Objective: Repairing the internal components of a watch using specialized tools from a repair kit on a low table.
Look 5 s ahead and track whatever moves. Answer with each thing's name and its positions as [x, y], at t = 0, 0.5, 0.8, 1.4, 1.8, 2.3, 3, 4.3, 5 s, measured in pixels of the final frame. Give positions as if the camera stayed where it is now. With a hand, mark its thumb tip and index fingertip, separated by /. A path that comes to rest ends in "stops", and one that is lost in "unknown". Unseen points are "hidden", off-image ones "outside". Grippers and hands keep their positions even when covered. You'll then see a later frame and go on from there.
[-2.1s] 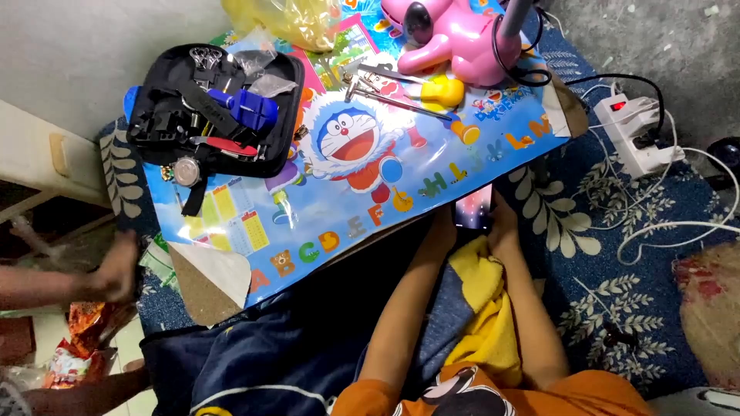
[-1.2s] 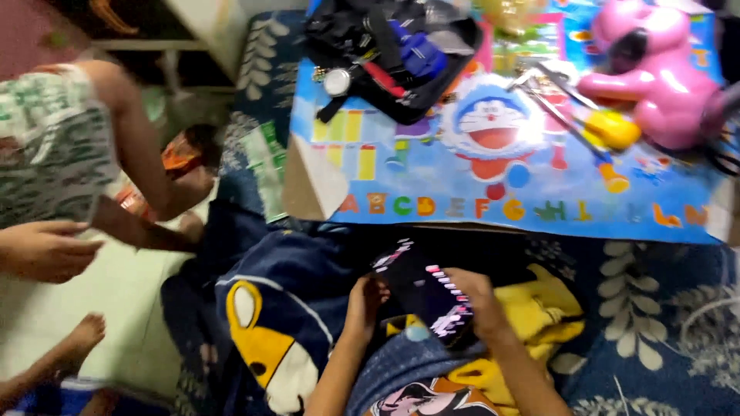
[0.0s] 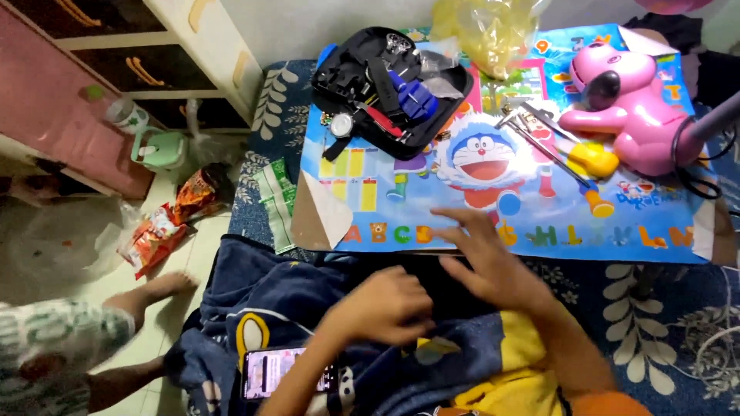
small watchmaker's hammer with thin metal handle: [548, 154] [548, 154] [519, 131] [479, 140] [478, 138] [477, 144] [483, 140] [484, 139] [503, 125]
small metallic watch movement: hidden hidden hidden hidden [443, 143] [442, 145] [443, 141] [446, 136] [460, 117]
left hand: [432, 325]/[421, 315] [447, 170]/[449, 165] [454, 147]/[455, 139] [439, 142]/[436, 137] [441, 149]/[436, 135] [443, 153]/[440, 129] [444, 154]/[441, 132] [445, 149]/[435, 136] [446, 150]/[441, 132]
right hand: [443, 267]/[427, 245] [516, 159]/[531, 145] [527, 143]/[536, 134] [479, 150]/[479, 137] [475, 150]/[474, 134] [471, 152]/[468, 140] [472, 143]/[466, 136] [474, 144]/[469, 135] [485, 128]/[484, 120]

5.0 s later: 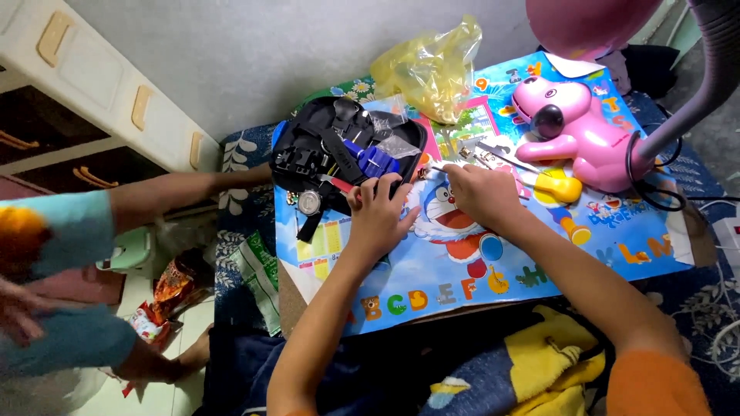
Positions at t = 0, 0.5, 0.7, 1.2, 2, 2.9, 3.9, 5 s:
small watchmaker's hammer with thin metal handle: [465, 177] [454, 166] [455, 174] [455, 170] [454, 180] [454, 180] [458, 180] [458, 186]
small metallic watch movement: [422, 173] [421, 173] [420, 173] [424, 172] [422, 181] [423, 189] stops

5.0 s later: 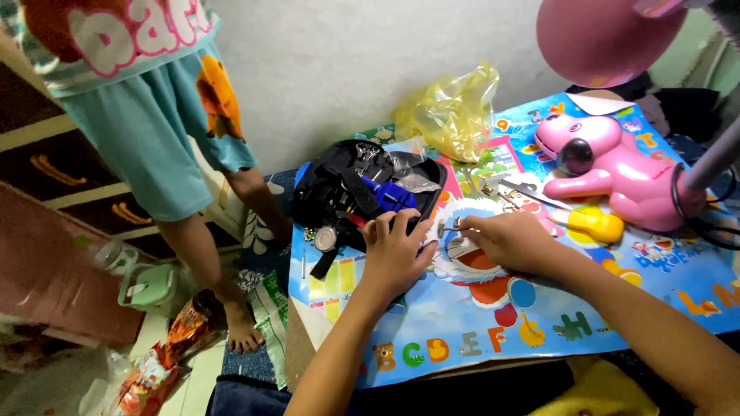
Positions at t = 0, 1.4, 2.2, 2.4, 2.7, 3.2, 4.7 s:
small watchmaker's hammer with thin metal handle: [480, 229] [484, 242] [485, 242] [489, 242] [491, 241] [497, 227] [503, 220]
small metallic watch movement: [439, 230] [439, 248] [428, 245] [427, 244] [429, 242] [435, 247] [436, 245]
left hand: [433, 241]/[428, 225] [439, 256]/[438, 245] [436, 251]/[431, 243] [437, 251]/[430, 241] [438, 253]/[428, 238] [441, 254]/[426, 220] [439, 253]/[431, 246]
right hand: [472, 228]/[466, 223] [466, 245]/[457, 237] [463, 243]/[466, 246] [462, 243]/[465, 246] [463, 242]/[464, 241] [472, 226]/[471, 224] [511, 207]/[518, 226]

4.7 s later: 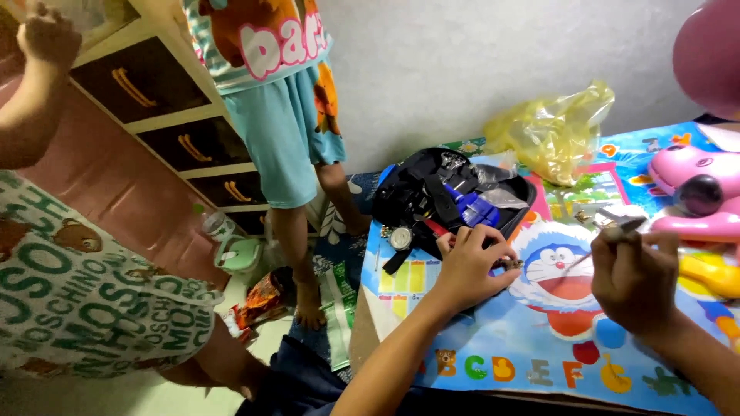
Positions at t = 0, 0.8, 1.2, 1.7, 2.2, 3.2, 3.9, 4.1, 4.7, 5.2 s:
small watchmaker's hammer with thin metal handle: [593, 251] [612, 256] [626, 263] [623, 259] [604, 263] [584, 300] [600, 244] [584, 251] [573, 255] [594, 261]
right hand: [606, 238]/[610, 260] [631, 234]/[630, 247] [620, 240]/[620, 250] [621, 228]/[626, 268] [603, 242]/[607, 267] [572, 286]/[581, 310] [605, 230]/[599, 235] [590, 239]/[580, 247] [574, 250]/[572, 248] [607, 263]/[606, 254]

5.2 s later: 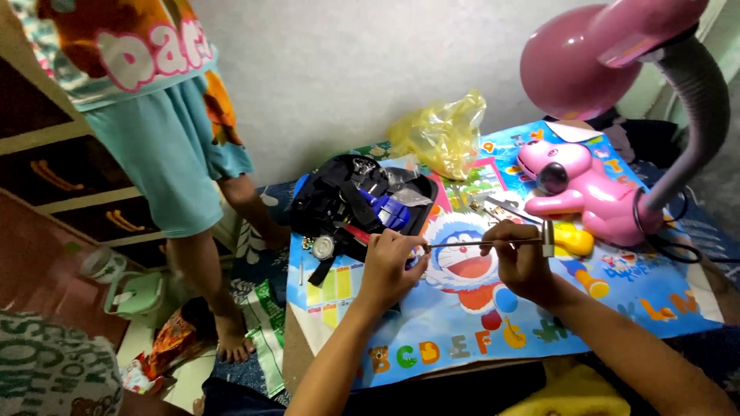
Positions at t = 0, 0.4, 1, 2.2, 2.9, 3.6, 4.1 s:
small watchmaker's hammer with thin metal handle: [487, 243] [482, 247] [479, 247] [473, 240] [469, 253] [476, 271] [470, 267]
left hand: [424, 254]/[424, 245] [430, 255]/[430, 248] [426, 257]/[426, 249] [428, 250]/[415, 256] [424, 241]/[425, 245] stops
right hand: [496, 243]/[495, 235] [484, 248]/[482, 241] [482, 248]/[481, 241] [472, 238]/[472, 239] [466, 254]/[468, 251] [479, 285]/[486, 273] [466, 278]/[477, 268]

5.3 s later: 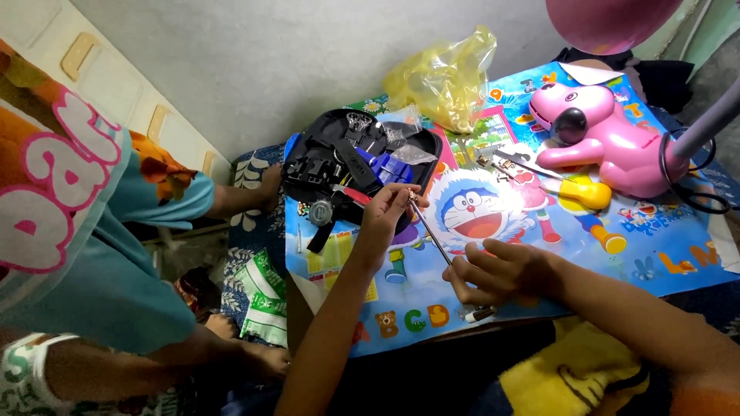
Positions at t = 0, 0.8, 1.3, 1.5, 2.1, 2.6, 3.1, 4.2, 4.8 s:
small watchmaker's hammer with thin metal handle: [443, 253] [439, 250] [437, 251] [437, 248] [436, 243] [441, 241] [445, 244] [461, 236] [474, 210]
small metallic watch movement: [410, 195] [404, 197] [401, 194] [400, 192] [399, 187] [407, 184] [411, 190] [426, 196] [414, 189]
left hand: [406, 192]/[420, 190] [402, 187]/[411, 190] [394, 184]/[408, 186] [394, 183]/[408, 184] [393, 182]/[405, 180] [404, 188]/[406, 171] [419, 201]/[417, 185] [432, 202]/[425, 189] [423, 192]/[414, 188]
right hand: [450, 281]/[454, 278] [450, 272]/[448, 273] [448, 272]/[440, 265] [450, 269]/[440, 262] [450, 267]/[438, 258] [449, 264]/[439, 254] [447, 265]/[441, 256] [453, 251]/[453, 240] [463, 209]/[459, 210]

